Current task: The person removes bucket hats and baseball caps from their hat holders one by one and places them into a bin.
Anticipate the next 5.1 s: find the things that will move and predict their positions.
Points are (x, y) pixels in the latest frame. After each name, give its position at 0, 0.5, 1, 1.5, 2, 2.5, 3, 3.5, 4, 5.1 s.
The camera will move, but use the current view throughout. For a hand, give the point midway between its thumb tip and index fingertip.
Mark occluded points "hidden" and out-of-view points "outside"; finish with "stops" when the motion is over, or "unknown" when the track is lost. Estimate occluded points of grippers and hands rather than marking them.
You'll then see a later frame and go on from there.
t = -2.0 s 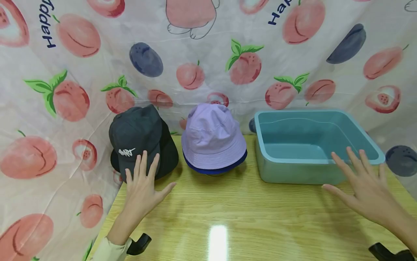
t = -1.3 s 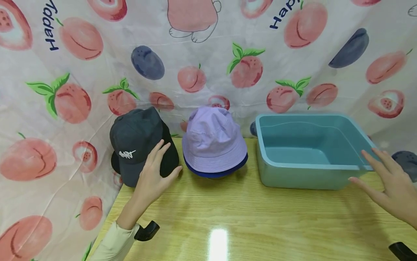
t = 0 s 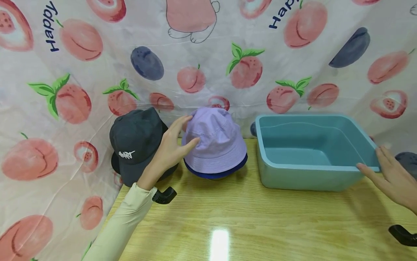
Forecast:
lavender bucket hat: (214, 139) (214, 139) (214, 139) (216, 140) (217, 139) (217, 138) (217, 134) (219, 125) (228, 117) (272, 111)
left hand: (197, 128) (205, 122) (216, 118) (217, 120) (215, 115) (212, 112) (208, 105) (212, 96) (223, 85) (268, 70)

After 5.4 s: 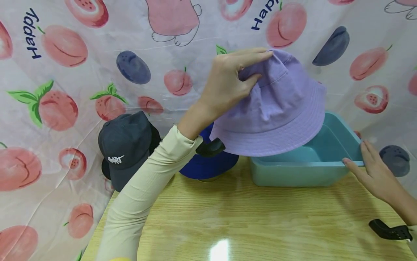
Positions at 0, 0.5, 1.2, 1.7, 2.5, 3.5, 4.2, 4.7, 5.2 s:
lavender bucket hat: (274, 105) (297, 110) (308, 116) (316, 121) (313, 125) (306, 131) (304, 140) (304, 143) (303, 146)
left hand: (267, 64) (290, 69) (303, 78) (310, 86) (310, 94) (304, 101) (304, 118) (302, 124) (297, 131)

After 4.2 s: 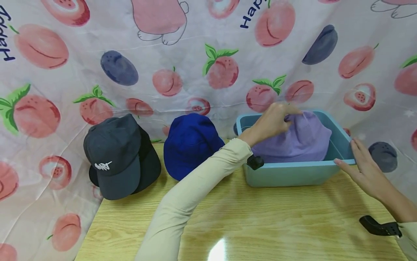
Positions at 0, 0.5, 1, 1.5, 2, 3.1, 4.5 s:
lavender bucket hat: (296, 139) (296, 142) (296, 146) (293, 149) (293, 149) (283, 148) (283, 148)
left hand: (296, 117) (294, 123) (290, 131) (287, 139) (290, 141) (285, 144) (254, 142)

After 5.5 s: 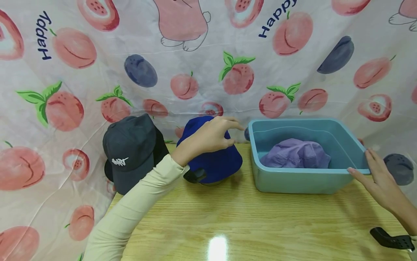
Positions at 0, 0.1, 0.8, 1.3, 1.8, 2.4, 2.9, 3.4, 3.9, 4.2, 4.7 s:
dark blue bucket hat: (214, 157) (214, 157) (214, 157) (214, 157) (208, 150) (210, 148) (211, 145) (211, 141) (213, 129) (217, 124) (230, 119)
left hand: (241, 137) (236, 135) (218, 129) (211, 129) (209, 126) (205, 119) (204, 114) (198, 112) (199, 97) (204, 91) (217, 84)

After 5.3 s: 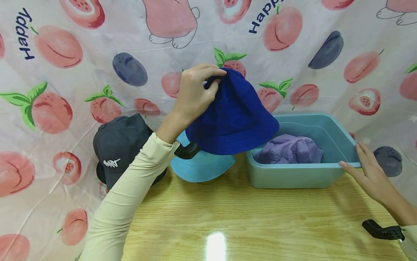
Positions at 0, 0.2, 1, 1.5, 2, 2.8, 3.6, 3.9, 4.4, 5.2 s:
dark blue bucket hat: (232, 115) (239, 113) (268, 115) (284, 119) (294, 122) (307, 123) (298, 127) (298, 127) (299, 131) (299, 140)
left hand: (223, 75) (228, 73) (254, 72) (271, 76) (281, 79) (293, 83) (288, 93) (287, 96) (289, 106) (285, 126)

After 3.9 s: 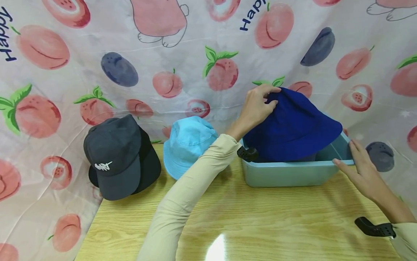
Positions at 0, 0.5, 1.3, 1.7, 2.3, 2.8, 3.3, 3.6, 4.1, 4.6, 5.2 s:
dark blue bucket hat: (291, 128) (292, 131) (292, 140) (293, 141) (290, 143) (284, 145) stops
left hand: (280, 95) (282, 105) (279, 125) (281, 130) (280, 135) (273, 135) (268, 139) (264, 139) (253, 139) (239, 134) (223, 127)

